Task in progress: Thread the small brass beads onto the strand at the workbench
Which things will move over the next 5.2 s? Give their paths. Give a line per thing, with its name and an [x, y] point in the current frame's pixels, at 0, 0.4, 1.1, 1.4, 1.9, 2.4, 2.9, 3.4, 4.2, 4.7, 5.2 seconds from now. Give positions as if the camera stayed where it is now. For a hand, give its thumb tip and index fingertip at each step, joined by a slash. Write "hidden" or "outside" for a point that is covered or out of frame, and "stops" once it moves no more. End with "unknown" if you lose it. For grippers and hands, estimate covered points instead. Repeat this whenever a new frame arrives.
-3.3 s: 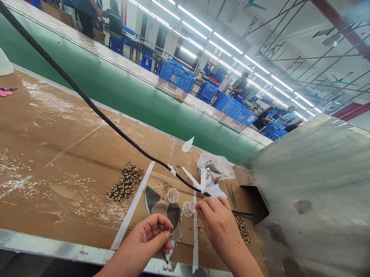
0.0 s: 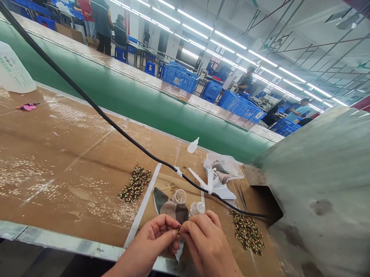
dark brass ornament: [177, 231] [178, 231] [177, 230] [177, 233] [178, 235] [181, 234] [182, 238] [211, 231] hidden hidden hidden
right hand: [188, 229]/[183, 236] [191, 232]/[183, 238] [188, 233]/[182, 236] [188, 232]/[183, 238] [188, 234]/[182, 238] [187, 239]/[182, 242] [188, 241]/[183, 241] [212, 234]/[209, 238] [217, 233]/[213, 237] [216, 234]/[212, 237] [215, 230]/[211, 232]

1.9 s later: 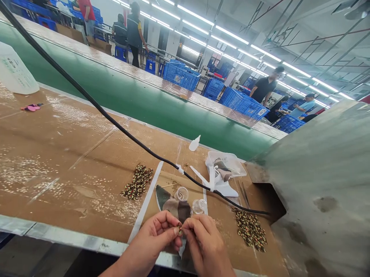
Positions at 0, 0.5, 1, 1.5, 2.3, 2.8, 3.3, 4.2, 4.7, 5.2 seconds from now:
dark brass ornament: [180, 231] [183, 230] [184, 234] [213, 228] hidden hidden hidden [233, 226] stops
small brass bead: hidden hidden hidden hidden hidden hidden [212, 225] [185, 231] stops
left hand: [184, 228]/[178, 228] [185, 230]/[183, 231] [184, 231]/[182, 233] [186, 231]/[185, 228] [186, 231]/[184, 232] [187, 229]/[186, 231] [188, 230]/[186, 231] [190, 230]/[189, 235] [188, 231]/[188, 243] [189, 233]/[189, 239]
right hand: [190, 230]/[185, 235] [189, 235]/[185, 238] [191, 237]/[185, 238] [214, 230]/[211, 235] [220, 230]/[216, 234] [218, 231]/[214, 233] [217, 227]/[213, 229] [190, 236]/[185, 236] [191, 241]/[185, 237] [191, 238]/[186, 238]

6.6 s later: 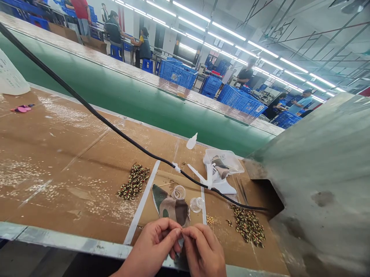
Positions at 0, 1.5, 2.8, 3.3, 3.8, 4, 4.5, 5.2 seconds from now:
dark brass ornament: hidden hidden hidden hidden [119, 193] [130, 195] [173, 225] [174, 225]
small brass bead: [182, 230] [180, 228] [183, 230] [193, 224] [203, 218] [207, 214] [202, 206] [200, 203]
left hand: [186, 226]/[184, 238] [183, 225]/[182, 234] [183, 229]/[182, 238] [109, 195]/[115, 200] [115, 194]/[119, 196] [128, 202]/[129, 197] [174, 220]/[176, 224] [175, 223]/[174, 227]

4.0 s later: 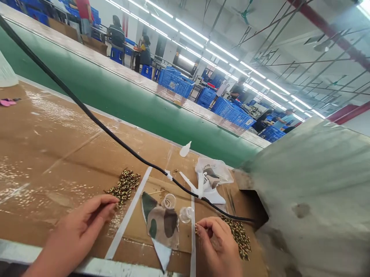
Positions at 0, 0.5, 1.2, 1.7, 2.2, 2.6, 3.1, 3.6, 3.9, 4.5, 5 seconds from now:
dark brass ornament: [117, 203] [161, 236] [162, 237] [162, 236] [160, 236] [160, 239] [160, 238] [158, 233] [160, 236] [161, 239] [172, 239]
small brass bead: [196, 225] [192, 216] [190, 213] [191, 214] [166, 235] [163, 237] hidden hidden hidden hidden hidden
left hand: [115, 210]/[116, 205] [163, 231]/[164, 236] [164, 235]/[162, 238] [164, 235]/[164, 236] [162, 235]/[159, 235] [162, 236]/[159, 234] [162, 235]/[158, 234] [162, 231]/[157, 233] [161, 233]/[158, 234] [164, 237]/[160, 237] [167, 241]/[166, 233]
right hand: [201, 227]/[199, 230] [198, 214]/[195, 221] [195, 214]/[193, 220] [197, 214]/[194, 221] [175, 236]/[170, 241] [171, 236]/[166, 243] [169, 236]/[164, 241] [165, 246]/[157, 236] [168, 243]/[160, 233] [168, 244]/[164, 244] [181, 243]/[177, 249]

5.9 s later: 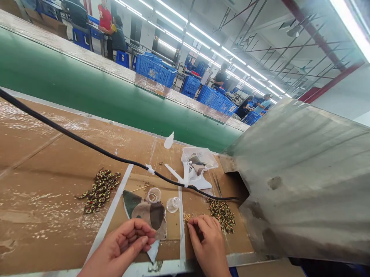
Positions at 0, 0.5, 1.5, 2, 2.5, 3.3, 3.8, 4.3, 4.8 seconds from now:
small brass bead: hidden [188, 220] [155, 236] [151, 234] [150, 234] [149, 233] [150, 233] [148, 232] [147, 230]
left hand: [151, 235]/[152, 234] [151, 236]/[152, 236] [156, 235]/[155, 244] [154, 232]/[152, 239] [154, 232]/[151, 236] [153, 233]/[150, 236] [154, 232]/[150, 235] [151, 233]/[149, 237] [151, 229]/[150, 235]
right hand: [191, 224]/[189, 229] [191, 222]/[189, 226] [162, 237]/[160, 242] [159, 235]/[154, 239] [158, 236]/[153, 240] [157, 235]/[151, 237] [157, 235]/[151, 238] [155, 236]/[150, 237] [155, 235]/[149, 236]

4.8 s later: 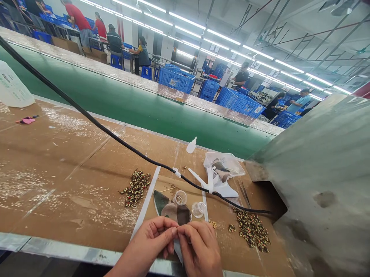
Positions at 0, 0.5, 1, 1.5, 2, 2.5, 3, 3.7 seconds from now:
small brass bead: [177, 229] [177, 229] [177, 229] [176, 229] [176, 227] [178, 225] [179, 224] [188, 223]
left hand: [181, 228]/[179, 233] [179, 228]/[179, 231] [181, 228]/[180, 233] [180, 227]/[180, 233] [179, 225]/[180, 228] [181, 225]/[179, 228] [182, 223]/[181, 226] [179, 222]/[179, 224]
right hand: [184, 234]/[178, 234] [184, 233]/[179, 234] [184, 233]/[180, 233] [184, 234]/[178, 232] [184, 232]/[178, 230] [184, 232]/[178, 230] [185, 227]/[179, 228] [192, 229]/[188, 227]

